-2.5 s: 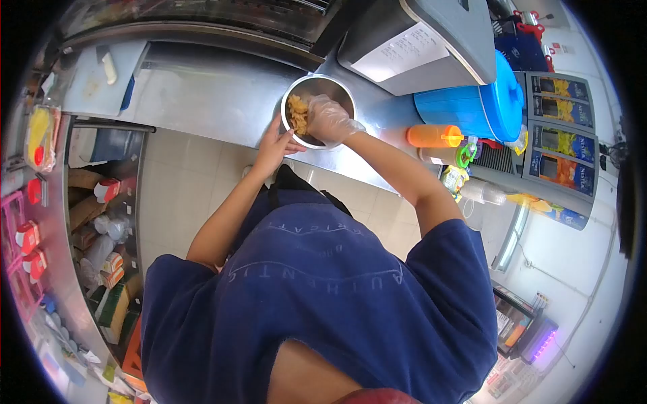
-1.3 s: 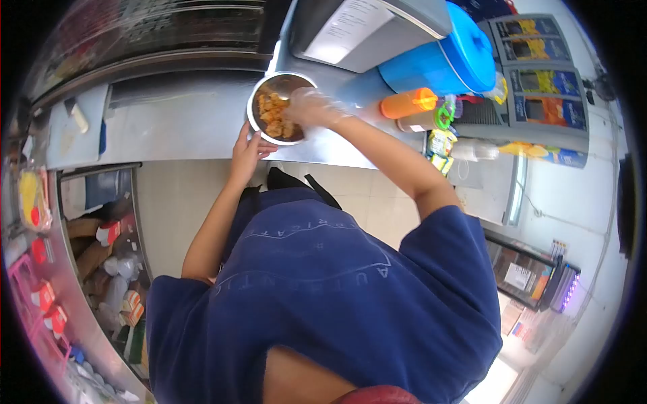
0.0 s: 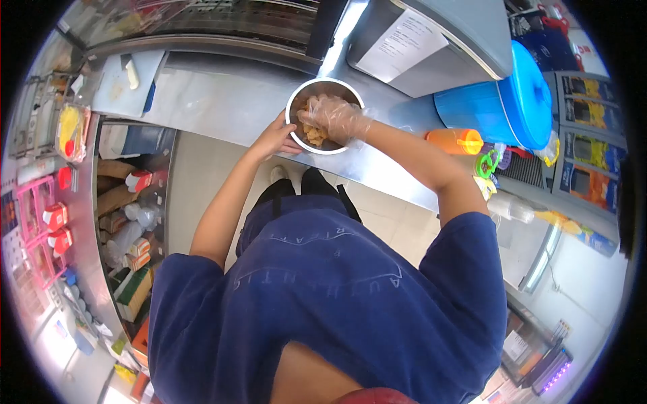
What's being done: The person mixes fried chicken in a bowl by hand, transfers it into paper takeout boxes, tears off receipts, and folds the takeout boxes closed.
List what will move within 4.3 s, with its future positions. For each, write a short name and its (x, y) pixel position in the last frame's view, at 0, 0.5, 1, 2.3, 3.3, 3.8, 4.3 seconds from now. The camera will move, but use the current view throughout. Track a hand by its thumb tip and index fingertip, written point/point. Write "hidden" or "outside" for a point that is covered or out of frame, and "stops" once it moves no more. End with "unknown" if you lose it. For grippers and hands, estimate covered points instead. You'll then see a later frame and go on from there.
stainless steel mixing bowl: (325, 116) (262, 135) (154, 233) (71, 241) stops
batch of fried chicken pieces: (314, 127) (251, 140) (153, 247) (77, 246) (77, 235) (74, 244) (75, 240)
left hand: (295, 126)/(291, 109) (243, 164)/(237, 148) (159, 258)/(149, 245) (77, 255)/(76, 251) stops
right hand: (326, 125)/(311, 117) (257, 140)/(259, 128) (164, 247)/(142, 233) (76, 241)/(72, 239) (75, 232)/(74, 227) (73, 239)/(71, 243) (72, 240)/(73, 232)

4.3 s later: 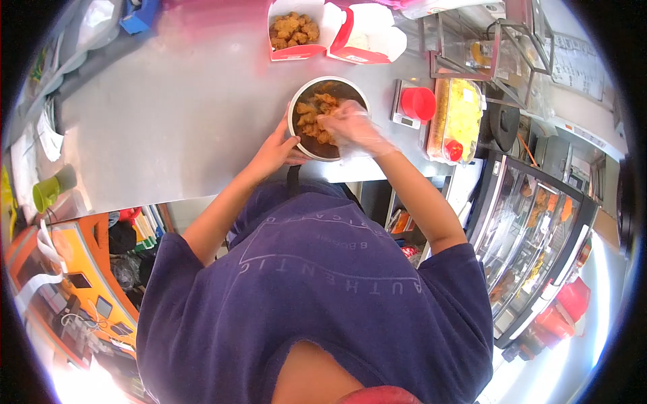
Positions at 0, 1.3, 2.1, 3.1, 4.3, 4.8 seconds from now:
left hand: (299, 138)/(292, 112) (298, 137)/(290, 108) (293, 128)/(291, 104) (296, 132)/(292, 109) (293, 120)/(295, 103) (293, 121)/(294, 100)
right hand: (323, 119)/(333, 117) (322, 116)/(324, 113) (335, 135)/(324, 109) (329, 129)/(306, 107) (327, 123)/(331, 111) (327, 121)/(337, 104)

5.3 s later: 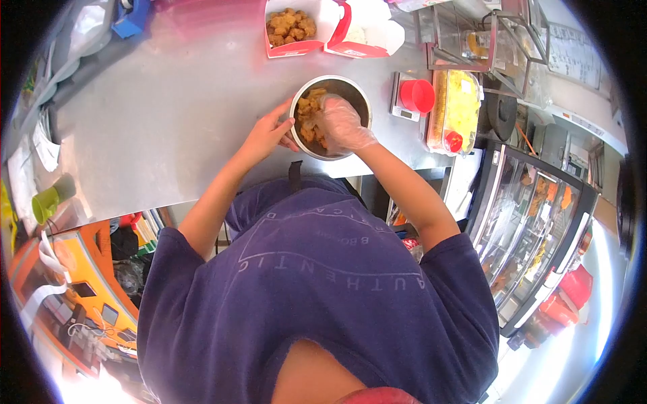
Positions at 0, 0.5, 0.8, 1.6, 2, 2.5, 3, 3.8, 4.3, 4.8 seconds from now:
stainless steel mixing bowl: (331, 117) (330, 117) (331, 117) (331, 119) (331, 117) (335, 117) (336, 114) (343, 111) (337, 116) (335, 117)
batch of fried chicken pieces: (310, 115) (310, 118) (302, 117) (310, 115) (320, 118) (324, 102) (329, 119) (332, 107) (318, 118) (325, 119)
left hand: (293, 121)/(292, 99) (293, 119)/(294, 98) (293, 119)/(294, 98) (294, 121)/(296, 100) (295, 128)/(294, 110) (300, 104)/(305, 87) (302, 116)/(299, 99) (306, 108)/(302, 98) (304, 116)/(300, 99) (304, 117)/(300, 99)
right hand: (320, 123)/(325, 115) (319, 115)/(327, 102) (311, 120)/(310, 113) (325, 124)/(311, 112) (334, 111)/(337, 103) (322, 125)/(315, 104) (347, 127)/(346, 108) (331, 125)/(339, 96) (321, 112)/(327, 101) (346, 129)/(339, 100)

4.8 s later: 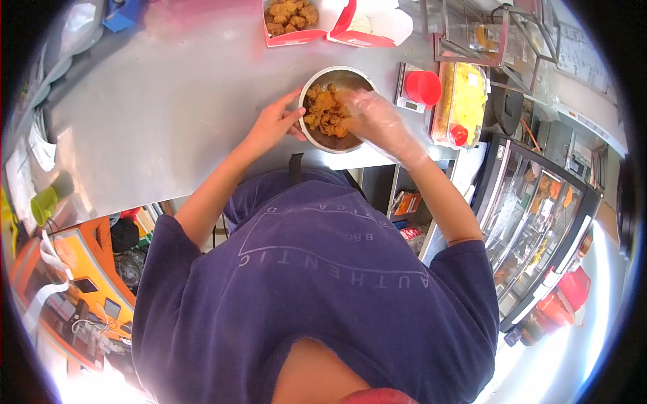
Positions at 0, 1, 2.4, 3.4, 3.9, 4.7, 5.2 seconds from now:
stainless steel mixing bowl: (338, 109) (345, 108) (384, 88) (372, 93) (374, 100) (362, 99) (359, 98)
batch of fried chicken pieces: (328, 111) (323, 102) (400, 95) (362, 21) stops
small handful of fried chicken: hidden hidden hidden (367, 77) (361, 84) (423, 63) (379, 16)
left hand: (305, 110)/(301, 90) (316, 112)/(312, 89) (359, 81)/(348, 64) (344, 88)/(337, 74) (351, 96)/(342, 78) (335, 91)/(328, 79) (324, 93)/(317, 81)
right hand: (349, 122)/(342, 92) (327, 125)/(338, 89) (412, 83)/(394, 80) (403, 10)/outside (363, 92)/(360, 80) (430, 43)/(410, 45) (379, 5)/(381, 7)

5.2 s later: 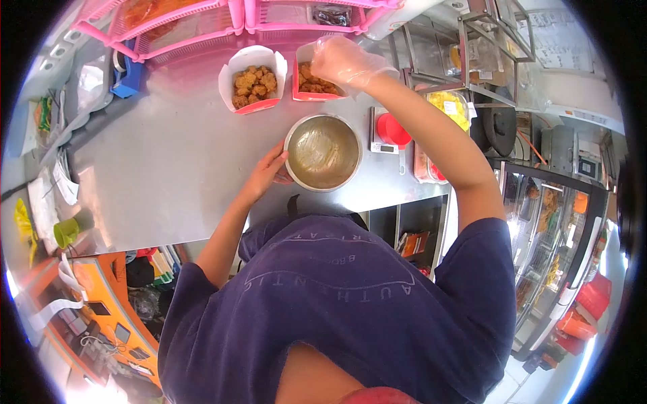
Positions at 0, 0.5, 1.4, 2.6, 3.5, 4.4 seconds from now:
stainless steel mixing bowl: (322, 153) (325, 153) (379, 288) (385, 327) (371, 332) (397, 315)
left hand: (287, 153)/(286, 141) (294, 162)/(292, 138) (370, 277)/(381, 265) (389, 318)/(394, 313) (379, 329)/(380, 324) (400, 312)/(399, 310)
right hand: (318, 62)/(324, 62) (333, 70)/(326, 65) (371, 287)/(375, 283) (391, 328)/(393, 325) (373, 339)/(374, 337) (404, 312)/(405, 309)

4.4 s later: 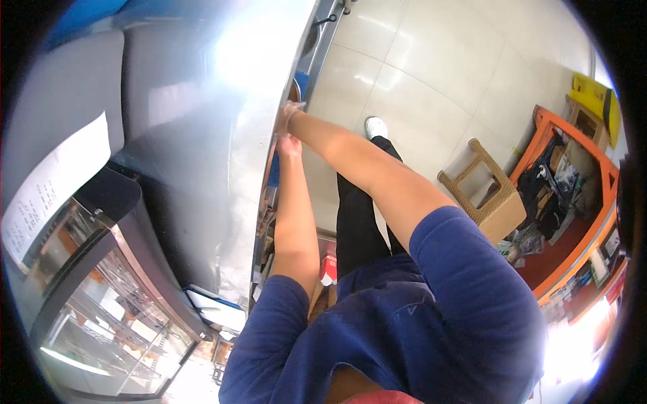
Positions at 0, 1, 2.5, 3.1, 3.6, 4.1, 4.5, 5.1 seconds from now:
white paper receipt: hidden hidden outside (353, 377) (361, 366) stops
left hand: (283, 118)/(281, 104) (297, 302)/(321, 272) outside (369, 385)/(370, 382) (361, 358)/(364, 363) (361, 356)/(364, 361) (356, 358)/(363, 361) (356, 357)/(363, 362)
right hand: (273, 131)/(269, 128) (394, 165)/(391, 152) outside (351, 373)/(351, 377) (356, 358)/(354, 360) (362, 359)/(360, 361) (355, 360)/(353, 361) (357, 359)/(356, 360)

